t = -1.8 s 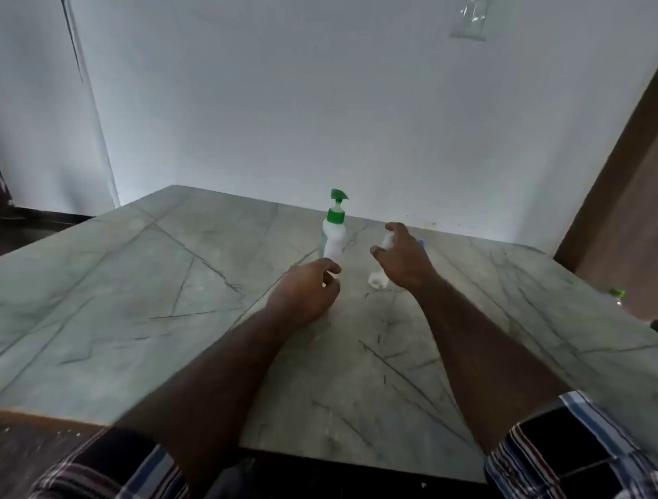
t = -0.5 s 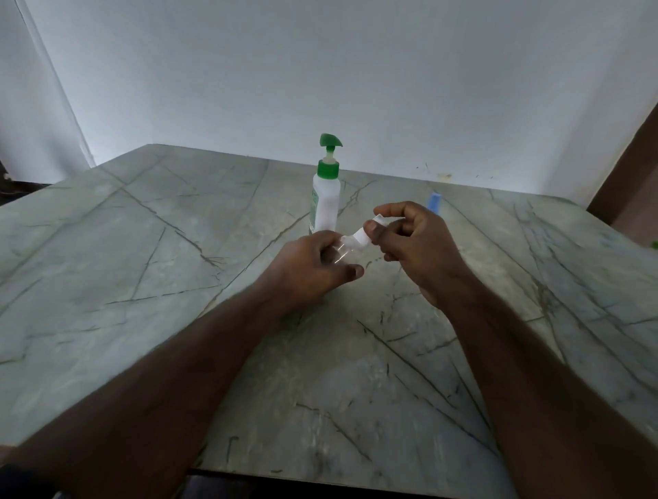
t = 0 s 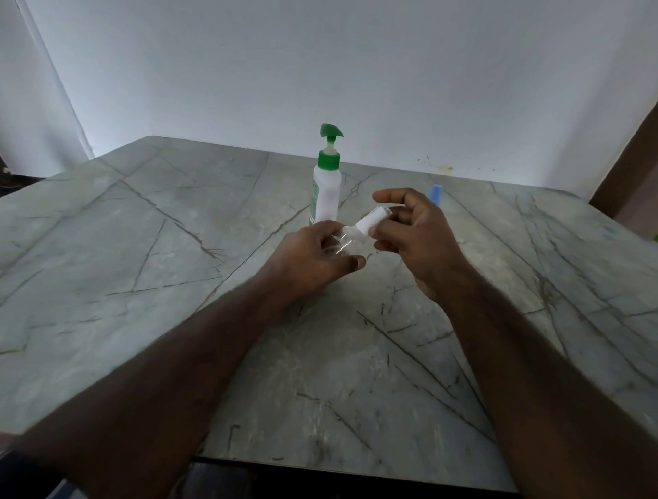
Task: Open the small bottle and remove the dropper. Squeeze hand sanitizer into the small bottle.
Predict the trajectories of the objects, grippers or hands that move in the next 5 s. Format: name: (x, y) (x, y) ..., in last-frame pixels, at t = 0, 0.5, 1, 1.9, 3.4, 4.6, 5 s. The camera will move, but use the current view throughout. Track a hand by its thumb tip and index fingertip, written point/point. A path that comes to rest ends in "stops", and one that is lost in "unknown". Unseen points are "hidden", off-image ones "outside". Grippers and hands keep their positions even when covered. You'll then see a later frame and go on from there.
small clear plastic bottle: (345, 244) (347, 244) (346, 245) (343, 238) (330, 228) (327, 228) (314, 222)
white dropper cap with tube: (373, 219) (380, 220) (381, 222) (410, 211) (410, 235) (414, 238) hidden
left hand: (363, 255)/(350, 235) (363, 258)/(345, 232) (365, 260)/(348, 235) (359, 252)/(341, 225) (349, 239)/(328, 221) (346, 238)/(325, 219) (329, 231)/(313, 216)
right hand: (370, 221)/(377, 193) (364, 216)/(377, 195) (365, 217)/(382, 193) (396, 204)/(404, 181) (400, 247)/(409, 228) (405, 243)/(419, 230) (372, 218)/(386, 196)

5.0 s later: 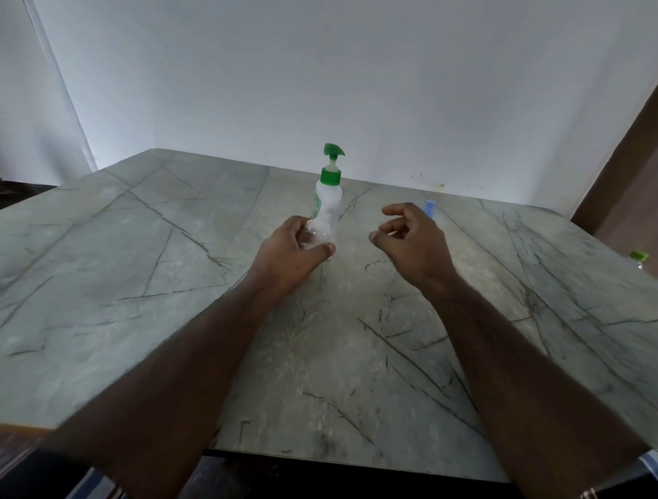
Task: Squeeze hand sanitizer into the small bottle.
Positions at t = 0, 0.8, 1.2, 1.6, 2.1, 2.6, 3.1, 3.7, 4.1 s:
small clear plastic bottle: (317, 234) (303, 224) (325, 232) (346, 224) (343, 205) stops
white sanitizer bottle with green pump: (328, 201) (338, 217) (389, 251) (389, 252) (389, 250) (382, 258) (378, 259) stops
left hand: (331, 242)/(316, 228) (316, 235)/(302, 221) (344, 240)/(328, 230) (362, 237)/(353, 225) (354, 219)/(341, 196) (351, 215)/(344, 194) (351, 212)/(344, 191) (352, 214)/(343, 192) (352, 216)/(338, 191)
right hand: (371, 231)/(384, 211) (321, 230)/(335, 186) (357, 251)/(376, 202) (378, 223)/(415, 166) (369, 235)/(414, 166) (362, 242)/(391, 171) (349, 239)/(378, 174) stops

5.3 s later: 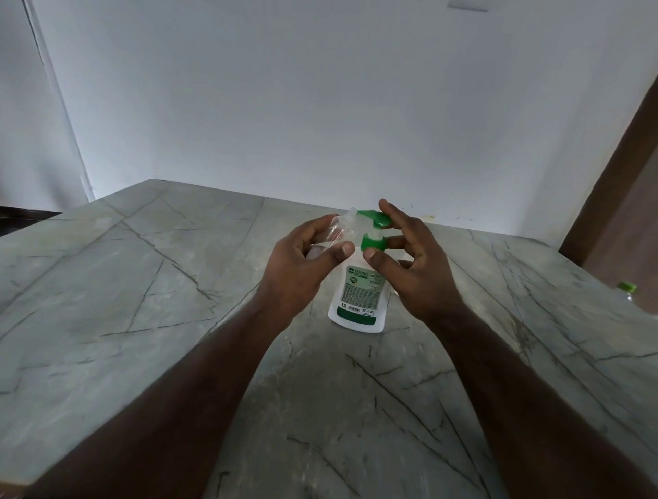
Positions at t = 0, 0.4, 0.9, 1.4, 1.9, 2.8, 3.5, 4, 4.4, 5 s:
white sanitizer bottle with green pump: (363, 281) (363, 282) (366, 279) (365, 280) (365, 280) (364, 280) (375, 286) (377, 290) (377, 290) (378, 285)
right hand: (367, 249)/(384, 200) (371, 247)/(384, 208) (390, 211)/(376, 207) (378, 202)/(364, 221) (382, 204)/(365, 218) (352, 279)/(355, 234) (347, 271)/(372, 196) (346, 274)/(363, 207) (346, 273)/(363, 205) (349, 267)/(369, 200)

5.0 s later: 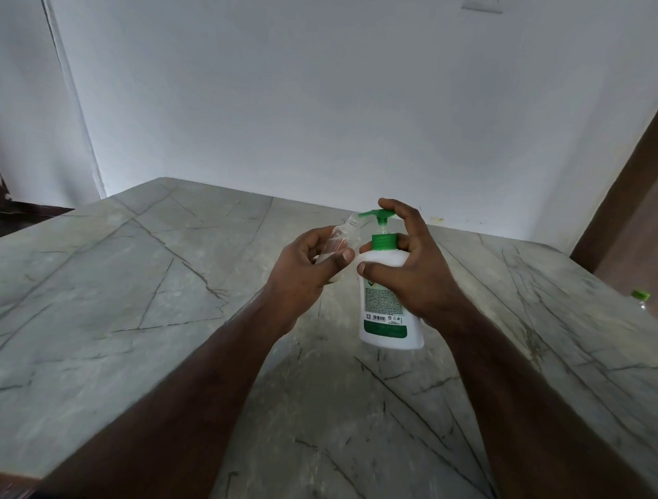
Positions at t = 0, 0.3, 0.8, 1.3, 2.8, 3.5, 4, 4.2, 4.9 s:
left hand: (351, 247)/(340, 227) (352, 249)/(340, 229) (353, 251)/(345, 231) (352, 248)/(343, 230) (354, 248)/(344, 230) (352, 249)/(343, 230) (354, 252)/(345, 232) (353, 252)/(346, 231) (349, 257)/(345, 240)
right hand: (359, 269)/(381, 202) (362, 264)/(389, 196) (359, 270)/(379, 204) (359, 271)/(379, 203) (354, 271)/(369, 212) stops

